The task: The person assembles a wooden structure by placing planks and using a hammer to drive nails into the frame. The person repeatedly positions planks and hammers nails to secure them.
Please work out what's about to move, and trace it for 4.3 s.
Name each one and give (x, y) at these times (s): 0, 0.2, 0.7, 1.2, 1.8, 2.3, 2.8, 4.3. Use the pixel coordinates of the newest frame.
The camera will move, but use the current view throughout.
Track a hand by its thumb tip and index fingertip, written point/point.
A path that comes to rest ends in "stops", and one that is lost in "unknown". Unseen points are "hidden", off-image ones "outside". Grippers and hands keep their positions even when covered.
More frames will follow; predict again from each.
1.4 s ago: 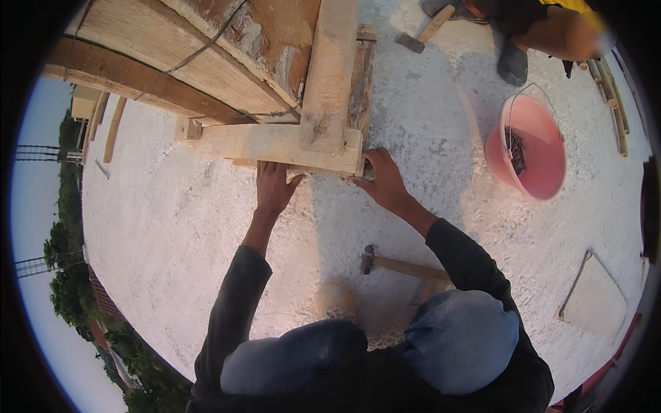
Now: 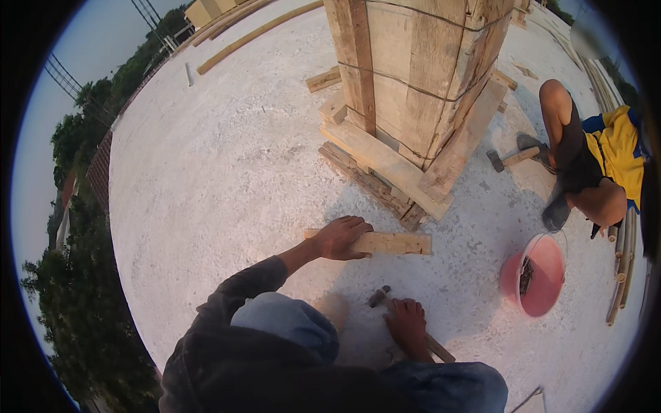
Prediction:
smooth light wooden plank: (372, 243) (369, 227) (275, 159) stops
rough brown wooden plank: hidden (352, 62) (352, 62) (352, 62) (355, 62) (360, 45) (326, 67) (319, 75)
left hand: (368, 254)/(370, 228) (358, 252)/(351, 227) (258, 157)/(247, 157) (243, 174)/(227, 178) (244, 182)/(226, 184) stops
right hand: (386, 319)/(395, 301) (400, 326)/(410, 311) (423, 294)/(424, 300) (274, 116)/(281, 124) (336, 76)/(346, 67) (352, 46)/(363, 42) (326, 73)/(337, 81) (331, 92)/(337, 83)

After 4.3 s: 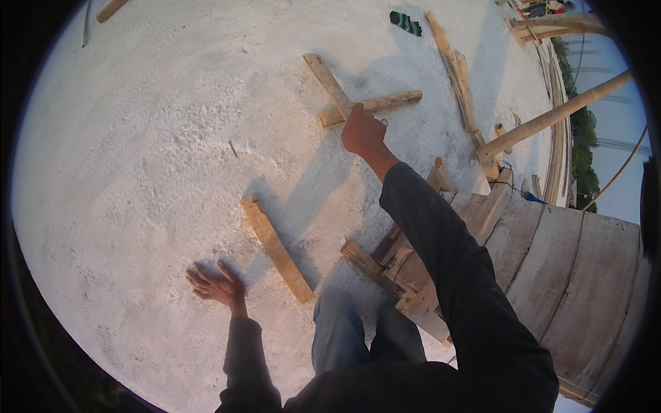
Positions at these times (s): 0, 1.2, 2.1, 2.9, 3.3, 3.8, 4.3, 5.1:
rough brown wooden plank: (333, 90) (393, 295) (404, 301) (406, 308) (406, 312) (407, 307) (398, 302) (356, 348)
left hand: (221, 261)/(193, 264) (353, 303)/(351, 294) (383, 294)/(394, 284) (387, 297)/(389, 280) (394, 300)/(391, 280) (394, 298)/(389, 280) (379, 287)/(394, 274) (328, 285)/(328, 273)
right hand: (348, 131)/(359, 117) (390, 295)/(408, 289) (401, 303)/(410, 286) (404, 331)/(413, 323) (399, 333)/(408, 324) (397, 332)/(406, 323) (399, 330)/(409, 322) (396, 348)/(402, 342)

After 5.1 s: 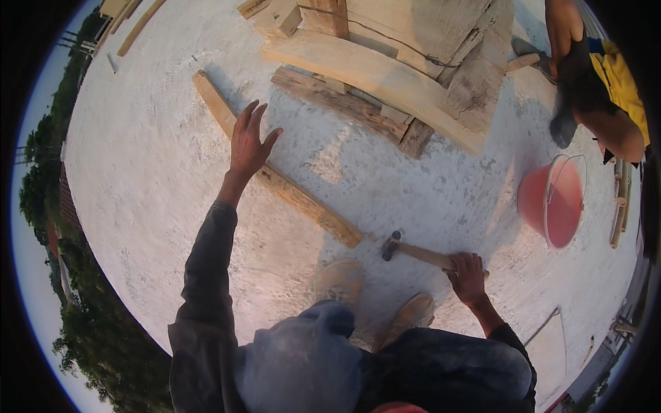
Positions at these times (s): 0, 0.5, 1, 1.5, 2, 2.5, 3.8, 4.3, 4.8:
smooth light wooden plank: (217, 107) (217, 107) (217, 107) (217, 107) (220, 103) (334, 104) (355, 108) (308, 183) (366, 131)
long-handled wooden hammer: (432, 258) (415, 208) (403, 154) (407, 153) (403, 253) (402, 246) (400, 246) (407, 241) (412, 245)
left hand: (278, 129)/(259, 102) (329, 119)/(306, 78) (341, 123)/(306, 78) (344, 128)/(311, 81) (242, 105)/(218, 109) (369, 104)/(339, 113) (379, 112)/(354, 120) (294, 212)/(290, 186) (319, 123)/(321, 95)
right hand: (445, 271)/(450, 253) (427, 241)/(435, 226) (410, 184)/(420, 182) (412, 180)/(425, 183) (411, 277)/(421, 269) (407, 271)/(418, 264) (403, 269)/(415, 265) (408, 263)/(425, 237) (405, 174)/(417, 145)

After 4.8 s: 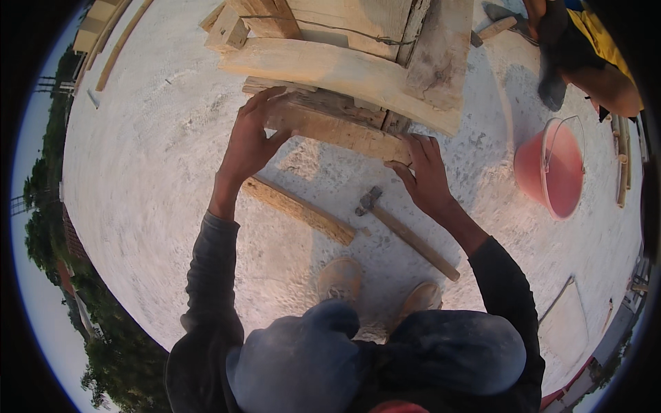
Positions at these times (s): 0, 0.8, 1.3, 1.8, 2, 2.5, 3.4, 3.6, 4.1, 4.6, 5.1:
smooth light wooden plank: (339, 131) (345, 116) (337, 113) (344, 114) (343, 113) (326, 115) (329, 105) stops
steel nail: hidden hidden hidden hidden hidden hidden (487, 148) (418, 146) (399, 134) (397, 132) (387, 132)
left hand: (292, 130)/(289, 101) (331, 112)/(287, 102) (380, 137)/(323, 101) (368, 132)/(326, 100) (366, 132)/(325, 97) (333, 144)/(320, 115) (345, 122)/(343, 97) (348, 121)/(356, 101) (384, 142)/(388, 116) (390, 134)/(392, 123) (389, 133)/(392, 131)
right hand: (390, 166)/(398, 134) (379, 139)/(388, 123) (415, 166)/(433, 135) (551, 161)/(550, 160) (540, 150)/(538, 149) (537, 155)/(537, 157) (505, 159)/(503, 150) (441, 148)/(440, 140) (415, 134)/(415, 127) (397, 130)/(400, 123) (411, 231)/(425, 210)

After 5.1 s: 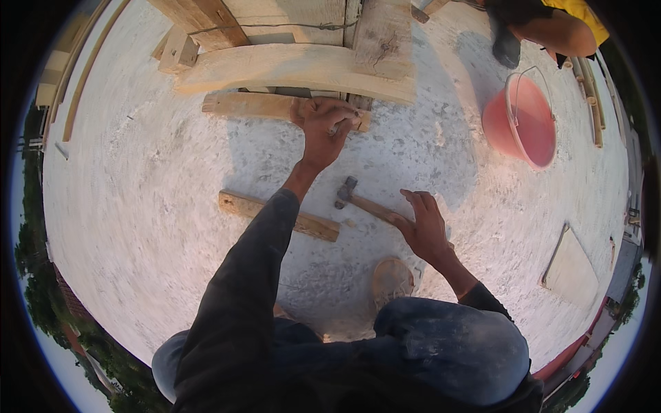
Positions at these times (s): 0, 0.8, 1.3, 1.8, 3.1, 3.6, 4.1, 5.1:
smooth light wooden plank: (291, 108) (284, 109) (286, 114) (290, 108) (285, 108) (285, 109) (283, 110) (261, 133)
long-handled wooden hammer: (389, 216) (404, 169) (434, 187) (420, 195) (419, 173) (429, 189) (424, 186) (421, 195)
left hand: (353, 122)/(355, 119) (353, 124)/(355, 120) (304, 115)/(265, 114) (274, 101)/(245, 118) (281, 97)/(260, 118) (287, 90)/(262, 116) (289, 90)/(264, 120) (174, 99)/(198, 69)
right hand: (395, 213)/(404, 190) (411, 206)/(424, 193) (423, 219)/(433, 210) (417, 227)/(424, 222) (418, 211)/(428, 197) (420, 220)/(427, 215) (418, 219)/(427, 209) (428, 76)/(401, 82)

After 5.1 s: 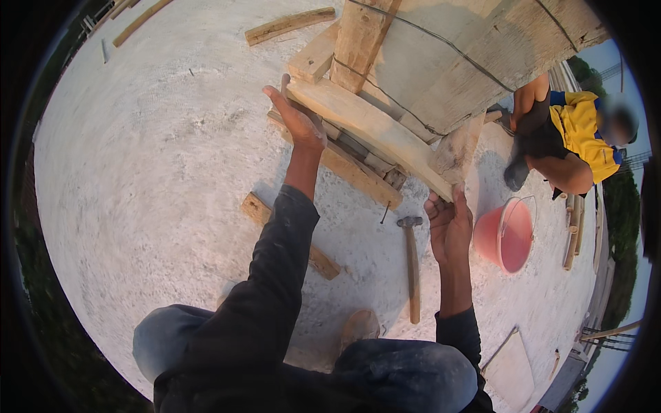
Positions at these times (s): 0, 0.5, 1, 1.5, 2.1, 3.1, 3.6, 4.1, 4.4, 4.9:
smooth light wooden plank: (346, 167) (346, 167) (346, 167) (344, 174) (314, 204) (329, 201) stops
long-handled wooden hammer: (413, 267) (413, 267) (413, 267) (413, 267) (413, 267) (413, 267) (413, 267) (412, 260) (420, 264) (394, 276)
steel nail: (385, 213) (385, 213) (385, 213) (385, 213) (385, 213) (387, 234) (377, 235) stops
left hand: (270, 92)/(292, 79) (294, 46)/(301, 45) (284, 118)/(263, 107) (292, 135)/(271, 132) (288, 152)/(269, 141) (362, 240)/(372, 217) (370, 240)/(377, 233) (367, 236)/(371, 235) stops
right hand: (463, 185)/(442, 180) (470, 184)/(448, 179) (422, 233)/(423, 227) (382, 220)/(392, 202) (373, 234)/(376, 235) (389, 240)/(391, 235) (380, 241)/(381, 231) (408, 286)/(424, 275) (410, 291)/(412, 289) (391, 307)/(401, 303)

